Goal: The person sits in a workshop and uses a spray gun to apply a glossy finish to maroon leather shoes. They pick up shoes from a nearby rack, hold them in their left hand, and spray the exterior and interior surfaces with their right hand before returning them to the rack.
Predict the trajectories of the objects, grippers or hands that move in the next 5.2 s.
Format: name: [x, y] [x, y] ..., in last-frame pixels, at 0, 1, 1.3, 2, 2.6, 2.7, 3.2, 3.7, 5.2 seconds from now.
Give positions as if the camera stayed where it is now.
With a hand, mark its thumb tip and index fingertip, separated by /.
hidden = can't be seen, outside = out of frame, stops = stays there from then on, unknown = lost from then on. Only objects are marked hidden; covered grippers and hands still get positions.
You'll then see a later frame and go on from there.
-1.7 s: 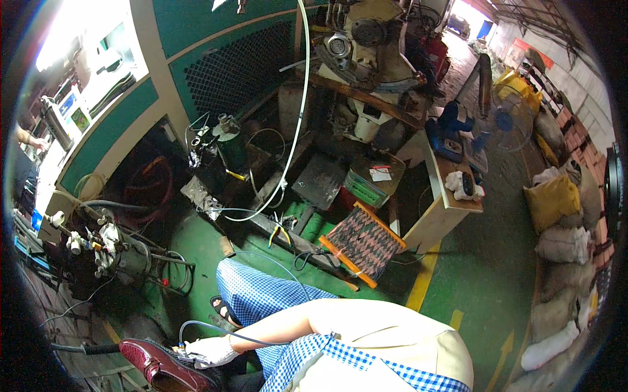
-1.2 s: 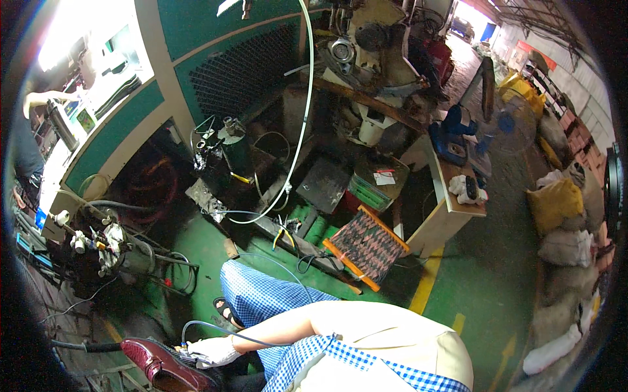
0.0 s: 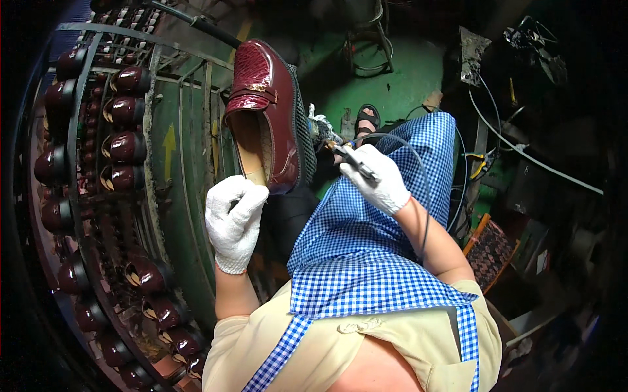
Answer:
metal spray gun with hose: [353, 161] [352, 179] [365, 190] [369, 116] [338, 129] [338, 128] [324, 158] [350, 190] [369, 87]
maroon leather loafer with gold buckle: [265, 113] [268, 115] [276, 110] [319, 86] [271, 118] [265, 119] [261, 130] [266, 134] [303, 83]
mesh-topped rotating shoe stand: [304, 132] [302, 123] [309, 121] [326, 122] [302, 119] [302, 119] [302, 109] [295, 116] hidden
left hand: [260, 203]/[265, 191] [257, 200]/[272, 187] [276, 186]/[295, 170] [312, 66]/[308, 56] [253, 98]/[229, 62] [233, 136]/[211, 103] [240, 212]/[233, 180] [255, 219]/[273, 195] [324, 59]/[298, 41]
right hand: [340, 171]/[344, 160] [333, 190]/[341, 183] [348, 202]/[356, 195] [349, 118]/[353, 115] [324, 131]/[330, 123] [323, 132]/[329, 125] [307, 165]/[312, 155] [334, 202]/[339, 190] [351, 93]/[356, 86]

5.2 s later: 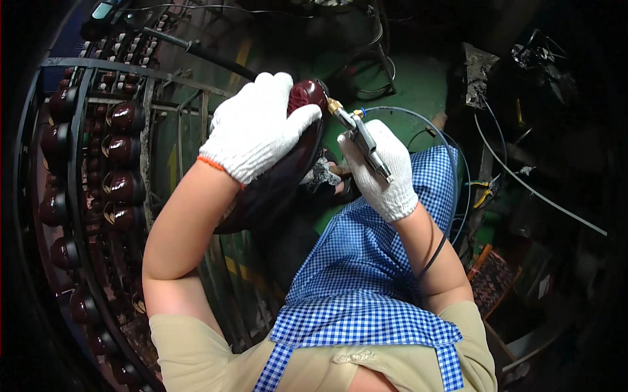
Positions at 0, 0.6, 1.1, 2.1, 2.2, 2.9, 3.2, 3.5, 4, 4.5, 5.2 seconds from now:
metal spray gun with hose: [361, 137] [332, 180] [304, 237] [384, 183] [393, 181] [406, 206] [414, 219] [399, 206] [369, 183] [359, 178] [368, 162]
maroon leather loafer with gold buckle: [289, 137] [265, 159] [261, 160] [275, 131] [275, 130] [264, 136] [258, 156] [256, 162] stops
mesh-topped rotating shoe stand: hidden [284, 198] [289, 176] hidden hidden hidden hidden [281, 126] stops
left hand: [311, 110]/[283, 86] [289, 87]/[252, 83] [283, 83]/[243, 74] [245, 174]/[235, 158] [247, 171]/[237, 154] [211, 138]/[237, 134] [221, 141]/[238, 140] [224, 160]/[240, 152] stops
right hand: [341, 145]/[347, 137] [316, 184]/[322, 178] [295, 241]/[299, 233] [379, 188]/[386, 178] [393, 185]/[401, 175] [387, 209]/[404, 190] [397, 216]/[410, 193] [382, 212]/[378, 195] [350, 192]/[345, 180] [338, 184]/[340, 177] [347, 165]/[349, 159]

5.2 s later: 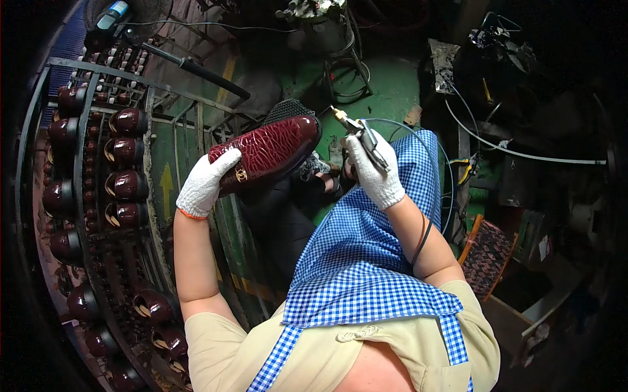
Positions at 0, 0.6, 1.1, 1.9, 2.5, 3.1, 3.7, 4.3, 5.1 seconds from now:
metal spray gun with hose: [363, 139] [322, 170] [374, 155] [364, 157] [362, 144] [336, 166] [363, 122] [376, 126] [347, 149]
right hand: [346, 143]/[346, 140] [317, 174]/[321, 167] [356, 163]/[351, 156] [347, 166]/[345, 164] [343, 152]/[342, 149] [325, 167]/[332, 164] [342, 134]/[338, 103] [351, 135]/[355, 122] [330, 156]/[332, 145]

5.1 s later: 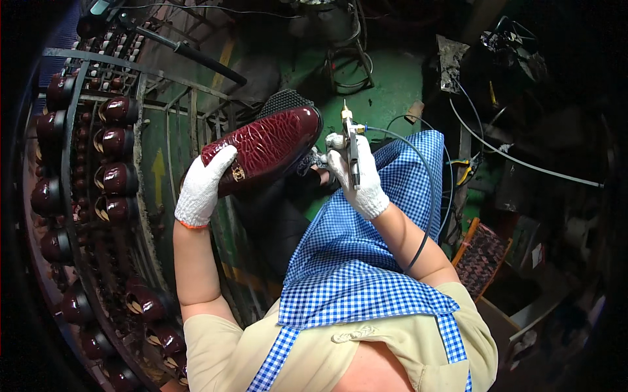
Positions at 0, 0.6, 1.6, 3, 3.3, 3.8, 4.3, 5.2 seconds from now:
metal spray gun with hose: [350, 147] [365, 138] [338, 127] [331, 142] [324, 149] [352, 164] [325, 184] [326, 197]
maroon leather loafer with gold buckle: [260, 149] [243, 159] [114, 267] [134, 260] stops
maroon leather loafer: [116, 208] [116, 208] [116, 208] [227, 170] [253, 147] [256, 152] [254, 151] [249, 152]
left hand: [230, 149]/[241, 141] [226, 221]/[215, 205] [136, 256]/[133, 261] [272, 233]/[249, 220] [285, 225]/[270, 219] [271, 228]/[258, 219] [257, 231]/[257, 227] [244, 236]/[246, 230]
right hand: [331, 154]/[334, 142] [344, 146]/[346, 134] [324, 136]/[330, 106] [310, 156]/[314, 141] [305, 166]/[309, 148] [343, 171]/[344, 155] [325, 196]/[326, 184] [310, 209]/[313, 201]

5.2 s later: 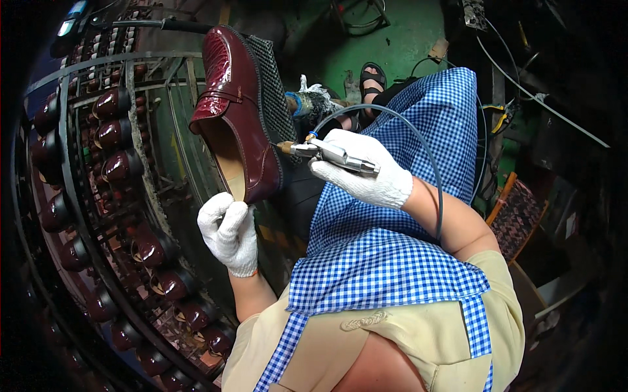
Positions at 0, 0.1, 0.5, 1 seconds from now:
metal spray gun with hose: [332, 155] [332, 158] [356, 174] [385, 180]
maroon leather loafer: [235, 116] [235, 116] [244, 119] [265, 112]
left hand: [247, 208]/[243, 205] [247, 208]/[244, 204] [259, 210]/[268, 195] [279, 169]/[299, 148]
right hand: [313, 172]/[317, 161] [311, 174]/[318, 162] [336, 189]/[343, 178] [361, 190]/[369, 181]

